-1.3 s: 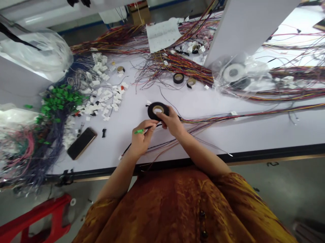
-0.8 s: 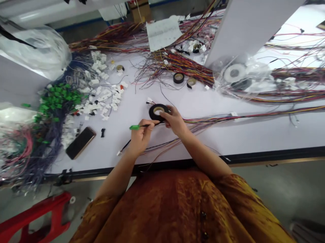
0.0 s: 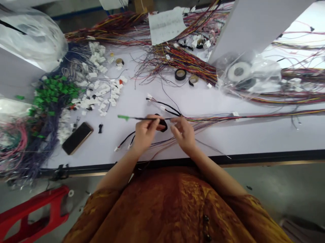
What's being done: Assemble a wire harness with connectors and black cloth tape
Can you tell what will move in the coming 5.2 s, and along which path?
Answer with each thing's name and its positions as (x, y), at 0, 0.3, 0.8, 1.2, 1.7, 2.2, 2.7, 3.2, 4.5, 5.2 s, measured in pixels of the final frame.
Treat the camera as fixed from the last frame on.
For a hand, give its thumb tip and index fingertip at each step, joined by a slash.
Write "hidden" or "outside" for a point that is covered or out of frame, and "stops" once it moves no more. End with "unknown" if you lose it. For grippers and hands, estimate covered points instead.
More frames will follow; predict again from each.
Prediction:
large black cloth tape roll: (161, 124) (174, 115) (169, 118) (168, 120) (184, 120) (178, 119) (191, 121) (178, 121) (193, 123) (185, 139)
branched multicolour wire harness: (189, 119) (199, 123) (199, 124) (197, 121) (207, 124) (206, 125) (214, 128) (214, 129) (216, 132) (205, 134)
left hand: (160, 120)/(163, 120) (159, 122)/(160, 122) (167, 134)/(171, 132) (163, 116)/(163, 117) (171, 125)/(170, 119) (183, 130)/(183, 132) (177, 122)/(177, 123) (187, 133)/(189, 134) (175, 124)/(175, 124) (187, 122)/(183, 127)
right hand: (168, 127)/(170, 120) (177, 118)/(176, 109) (166, 114)/(168, 108) (173, 131)/(175, 126) (186, 117)/(189, 114) (180, 120)/(181, 113) (190, 119)/(192, 113) (188, 123)/(188, 119) (192, 123)/(196, 114) (183, 144)/(189, 130)

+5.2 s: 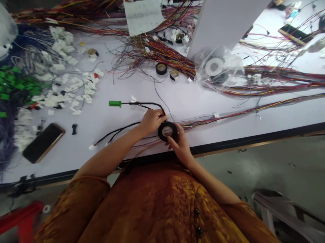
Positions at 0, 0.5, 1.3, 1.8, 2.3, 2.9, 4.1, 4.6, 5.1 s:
large black cloth tape roll: (168, 132) (157, 120) (173, 118) (173, 122) (181, 103) (189, 103) stops
branched multicolour wire harness: (186, 126) (196, 126) (193, 122) (196, 125) (184, 125) (182, 123) (169, 122) (165, 123) (171, 125)
left hand: (169, 115)/(166, 120) (169, 130)/(171, 129) (162, 119)/(161, 123) (164, 123)/(165, 124) (164, 122)/(164, 123) (157, 118)/(158, 119) (125, 150)/(127, 140) stops
right hand: (167, 137)/(172, 123) (164, 116)/(164, 111) (172, 120)/(166, 107) (169, 124)/(168, 122) (173, 110)/(177, 106) (162, 122)/(163, 125) (164, 122)/(164, 123) (159, 112)/(158, 111) (179, 151)/(181, 152)

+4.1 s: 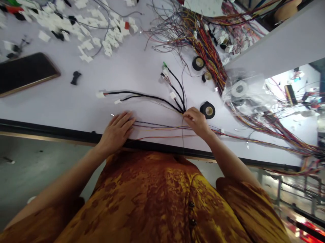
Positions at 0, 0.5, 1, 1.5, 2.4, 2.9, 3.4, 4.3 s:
branched multicolour wire harness: (193, 122) (191, 121) (193, 125) (194, 127) (196, 122) (194, 124) (221, 133) (194, 124)
white multi-pin connector housing: hidden hidden hidden hidden hidden hidden (174, 128) (221, 62)
left hand: (132, 129)/(136, 120) (132, 128)/(136, 120) (132, 129)/(136, 120) (146, 125)/(151, 117) (147, 119)/(149, 113) (131, 109)/(133, 102) (176, 130)/(181, 113) (219, 75)/(228, 69)
right hand: (184, 118)/(182, 120) (183, 107)/(182, 105) (184, 149)/(184, 150) (183, 133)/(180, 134) (217, 118)/(216, 117) (227, 126)/(225, 125) (183, 149)/(182, 132) (190, 117)/(188, 117)

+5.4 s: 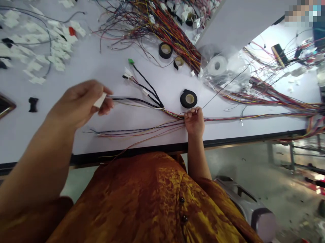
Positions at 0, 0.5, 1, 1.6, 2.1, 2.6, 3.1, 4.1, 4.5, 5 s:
branched multicolour wire harness: (177, 116) (171, 116) (170, 117) (178, 118) (168, 128) (161, 124) (159, 123) (159, 121) (158, 120) (162, 119)
white multi-pin connector housing: (100, 101) (95, 124) (89, 111) (99, 110) (92, 103) (98, 108) (103, 108) (99, 106) (98, 108) (108, 112)
left hand: (105, 85)/(111, 93) (96, 114)/(102, 117) (99, 113)/(93, 107) (107, 114)/(97, 105) (102, 107)/(94, 96) (95, 106)/(98, 101) (96, 106)/(102, 102) (92, 102)/(97, 97) (93, 105)/(100, 101) (108, 110)/(110, 108)
right hand: (199, 107)/(197, 110) (177, 115)/(177, 117) (170, 124)/(168, 124) (174, 133)/(175, 135) (118, 150)/(124, 156) (114, 79)/(119, 85) (106, 68)/(113, 79) (107, 106)/(112, 110) (110, 108)/(112, 113) (113, 113)/(118, 118)

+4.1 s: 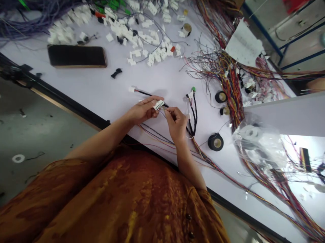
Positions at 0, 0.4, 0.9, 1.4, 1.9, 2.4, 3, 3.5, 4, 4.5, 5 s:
branched multicolour wire harness: (199, 150) (199, 148) (200, 149) (203, 149) (197, 149) (207, 152) (208, 154) (202, 151) (202, 149) (203, 147) (201, 143)
white multi-pin connector housing: (159, 105) (159, 107) (160, 113) (160, 114) (160, 111) (160, 110) (158, 110) (158, 109) (159, 113) (158, 111) (154, 105)
left hand: (159, 101)/(163, 100) (160, 104)/(162, 103) (161, 112)/(163, 111) (161, 114)/(164, 111) (161, 110)/(162, 108) (162, 110)/(162, 106) (160, 109)/(160, 106) (158, 109)/(159, 105) (159, 112)/(161, 107) (159, 110)/(161, 106) (154, 102)/(157, 100)
right hand: (166, 110)/(165, 114) (165, 112)/(164, 116) (162, 116)/(162, 121) (165, 116)/(161, 121) (224, 123)/(225, 127) (250, 119)/(239, 122) (274, 117)/(258, 111) (225, 143)/(217, 145) (208, 148)/(203, 147) (191, 111)/(189, 116) (160, 104)/(160, 108)

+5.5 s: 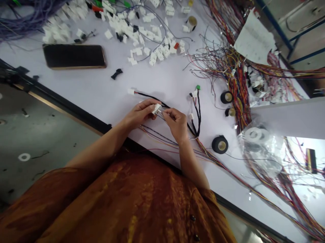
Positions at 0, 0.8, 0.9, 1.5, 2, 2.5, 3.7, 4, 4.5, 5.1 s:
branched multicolour wire harness: (204, 150) (208, 153) (201, 146) (208, 150) (206, 150) (205, 149) (201, 151) (203, 152) (203, 152) (214, 164)
white multi-pin connector housing: (157, 109) (157, 110) (156, 111) (157, 110) (158, 111) (160, 114) (154, 104) stops
left hand: (157, 106)/(159, 104) (157, 107)/(159, 105) (157, 108)/(160, 106) (157, 107)/(161, 106) (158, 108)/(162, 107) (160, 111)/(164, 111) (155, 101)/(154, 98) (157, 102)/(154, 98) (155, 102)/(155, 99) (157, 104)/(156, 100)
right hand: (163, 113)/(162, 116) (201, 102)/(194, 109) (216, 102)/(204, 109) (166, 115)/(166, 121) (163, 117)/(164, 122) (164, 119)/(165, 124) (191, 146)/(188, 147) (177, 157)/(176, 152) (168, 146)/(165, 144) (208, 120)/(201, 125)

